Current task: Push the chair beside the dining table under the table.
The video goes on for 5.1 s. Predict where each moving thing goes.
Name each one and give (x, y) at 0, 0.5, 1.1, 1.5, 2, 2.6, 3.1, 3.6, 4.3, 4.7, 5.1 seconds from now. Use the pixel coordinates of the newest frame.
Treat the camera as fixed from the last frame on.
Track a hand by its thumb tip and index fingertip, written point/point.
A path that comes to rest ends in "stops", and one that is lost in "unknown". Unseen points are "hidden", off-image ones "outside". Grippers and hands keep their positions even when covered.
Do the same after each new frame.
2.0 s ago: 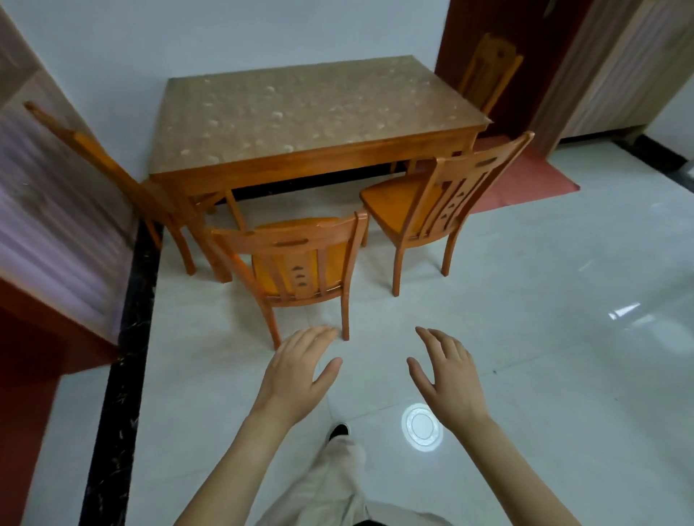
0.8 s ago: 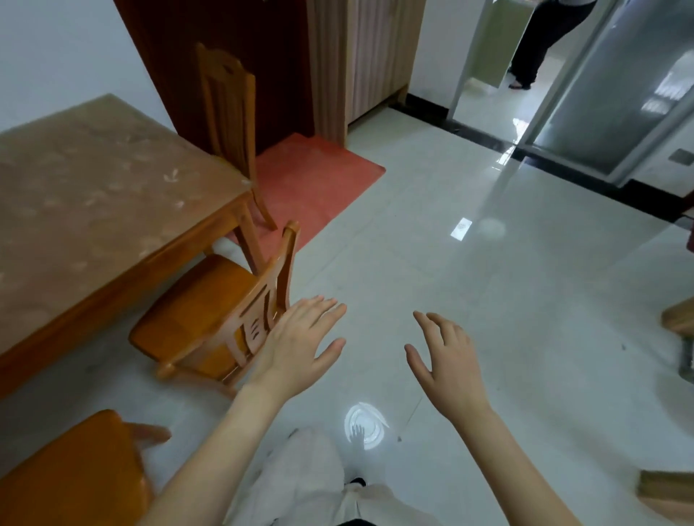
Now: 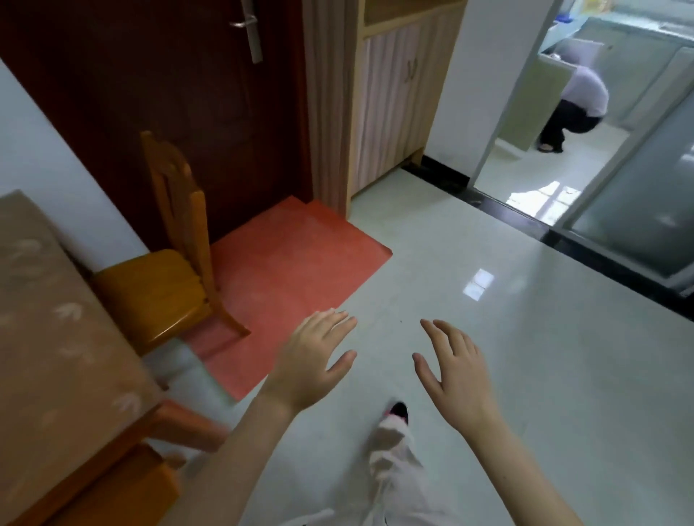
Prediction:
wooden dining chair: (177, 260) (177, 260) (177, 260) (177, 260) (162, 226) (163, 233) (152, 233) (153, 235) (122, 250) (106, 250) (102, 252)
left hand: (349, 349)/(351, 321) (301, 201)/(288, 193) (194, 142)/(178, 138) (188, 127)/(171, 133) (192, 144)/(176, 160) (184, 160)/(179, 176) (172, 154)/(173, 171) (163, 150)/(165, 171) (124, 168)/(128, 186) (94, 167)/(99, 189) (87, 173)/(89, 194)
right hand: (419, 353)/(425, 324) (345, 192)/(339, 178) (232, 124)/(221, 120) (202, 111)/(186, 113) (187, 141)/(166, 148) (177, 148)/(169, 160) (165, 139)/(159, 153) (158, 144)/(154, 155) (118, 159)/(112, 169) (90, 167)/(81, 173) (80, 166)/(74, 179)

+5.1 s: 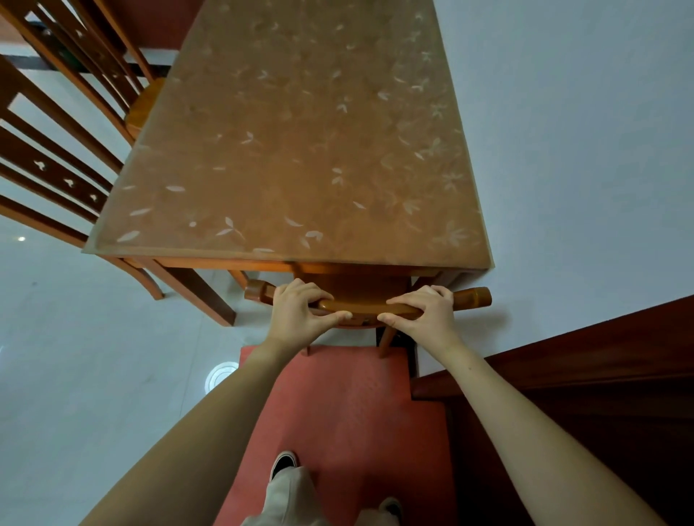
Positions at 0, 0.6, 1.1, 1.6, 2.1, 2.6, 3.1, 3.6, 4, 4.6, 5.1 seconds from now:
wooden dining chair: (363, 304) (363, 308) (313, 284) stops
wooden dining chair: (60, 179) (60, 179) (60, 179) (60, 179) (60, 179) (60, 179) (60, 179) (60, 179) (60, 179) (60, 179) (66, 163)
left hand: (351, 310)/(334, 301) (350, 311)/(330, 301) (359, 382)/(356, 335) outside/(276, 510) outside outside outside outside outside outside outside
right hand: (382, 311)/(388, 301) (378, 313)/(386, 303) (408, 371)/(412, 334) outside/(359, 472) outside outside outside outside outside outside outside

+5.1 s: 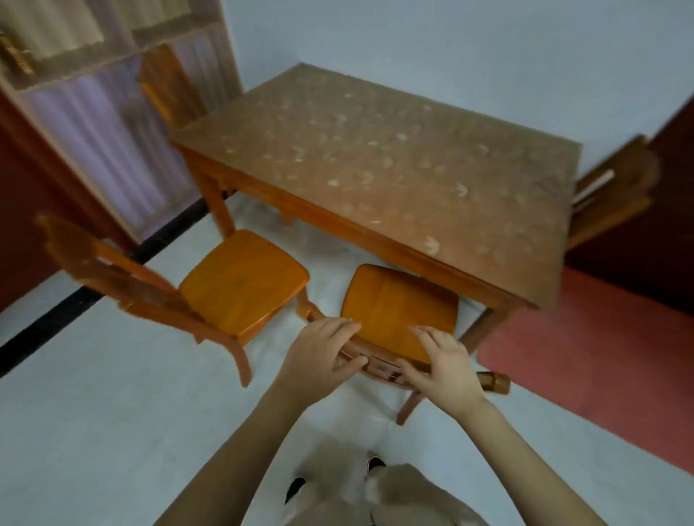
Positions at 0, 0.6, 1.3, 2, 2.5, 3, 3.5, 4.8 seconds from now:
wooden dining chair: (393, 336) (393, 333) (401, 325) (405, 313) (413, 308) (418, 307) (416, 303) (413, 298)
left hand: (367, 352)/(360, 323) (384, 358)/(377, 344) (395, 326)/(386, 318) (395, 286)/(388, 280) (407, 272)/(400, 266) (417, 264)/(409, 260) (413, 265)/(409, 251) outside/(257, 482)
right hand: (401, 357)/(408, 329) (398, 365)/(407, 361) (407, 330)/(417, 331) (406, 294)/(417, 297) (418, 281)/(426, 283) (429, 268)/(436, 273) (428, 271)/(438, 266) outside/(334, 493)

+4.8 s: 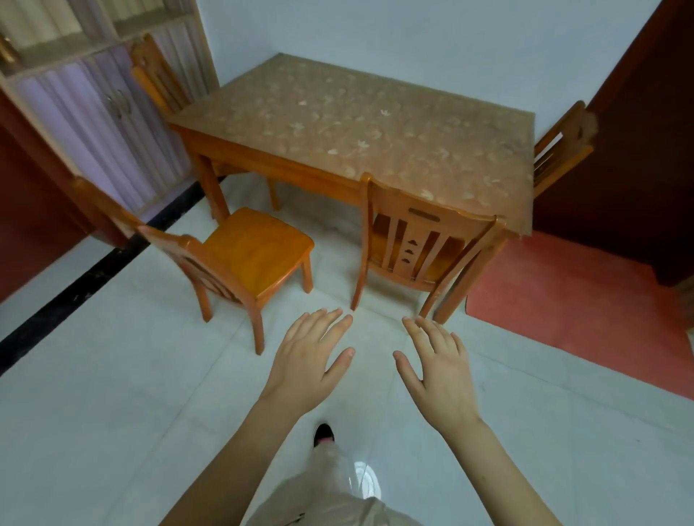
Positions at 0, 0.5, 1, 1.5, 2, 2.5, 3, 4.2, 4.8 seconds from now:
wooden dining chair: (228, 260) (228, 260) (228, 260) (228, 260) (228, 260) (235, 262) (240, 265) (284, 242) (305, 236)
left hand: (350, 345)/(348, 321) (230, 435)/(235, 393) outside (15, 262)/(32, 244) (80, 198)/(90, 181) (91, 205)/(115, 203) (104, 202)/(116, 204) (192, 159)/(200, 163) (243, 146)/(244, 148)
right hand: (400, 349)/(406, 322) (307, 425)/(316, 385) (81, 359)/(107, 330) (92, 251)/(111, 232) (103, 203)/(135, 190) (104, 210)/(139, 225) (111, 206)/(137, 215) (203, 167)/(220, 176) (253, 152)/(266, 158)

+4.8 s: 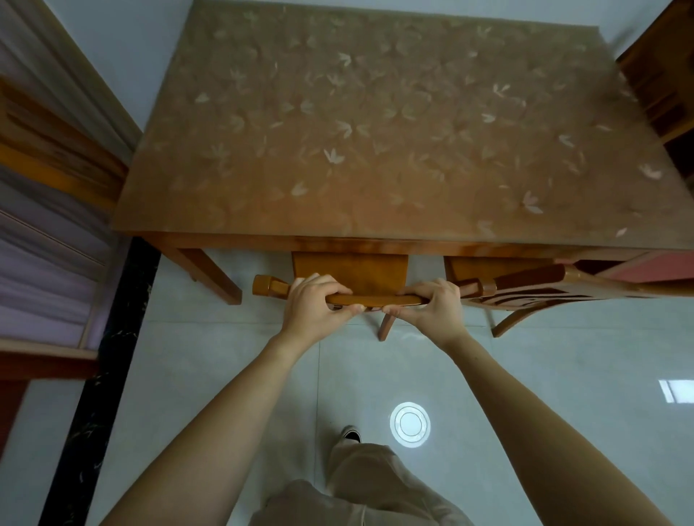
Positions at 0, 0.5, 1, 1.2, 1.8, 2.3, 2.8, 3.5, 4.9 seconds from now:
wooden dining chair: (360, 287) (363, 281) (370, 274) (369, 269) (369, 263) (369, 263) (369, 263) (369, 263) hidden
wooden dining chair: (65, 157) (65, 157) (65, 157) (65, 157) (65, 157) (65, 157) (65, 157) (65, 157) (49, 125)
left hand: (363, 301)/(352, 292) (360, 270)/(350, 264) (348, 267)/(341, 253) (339, 271)/(335, 240) (233, 471)/(232, 412) outside outside outside outside
right hand: (385, 305)/(396, 296) (382, 275)/(393, 268) (378, 271)/(389, 258) (379, 280)/(390, 249) (298, 434)/(301, 378) (57, 481)/(83, 415) outside outside outside

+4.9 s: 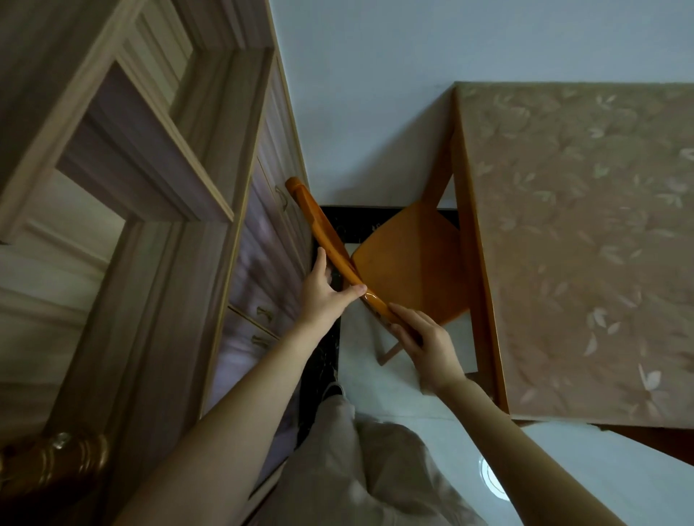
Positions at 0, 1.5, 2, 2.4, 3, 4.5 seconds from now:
wooden dining chair: (385, 266) (385, 206) (396, 197) (392, 189) (393, 190) (415, 170)
left hand: (367, 289)/(321, 249) (351, 193)/(330, 155) (370, 169)/(354, 132) (362, 158)/(349, 123) (368, 161)/(359, 125) (398, 145)/(392, 110)
right hand: (394, 329)/(389, 307) (361, 227)/(363, 211) (379, 203)/(384, 188) (367, 194)/(373, 177) (366, 199)/(378, 178) (397, 180)/(408, 160)

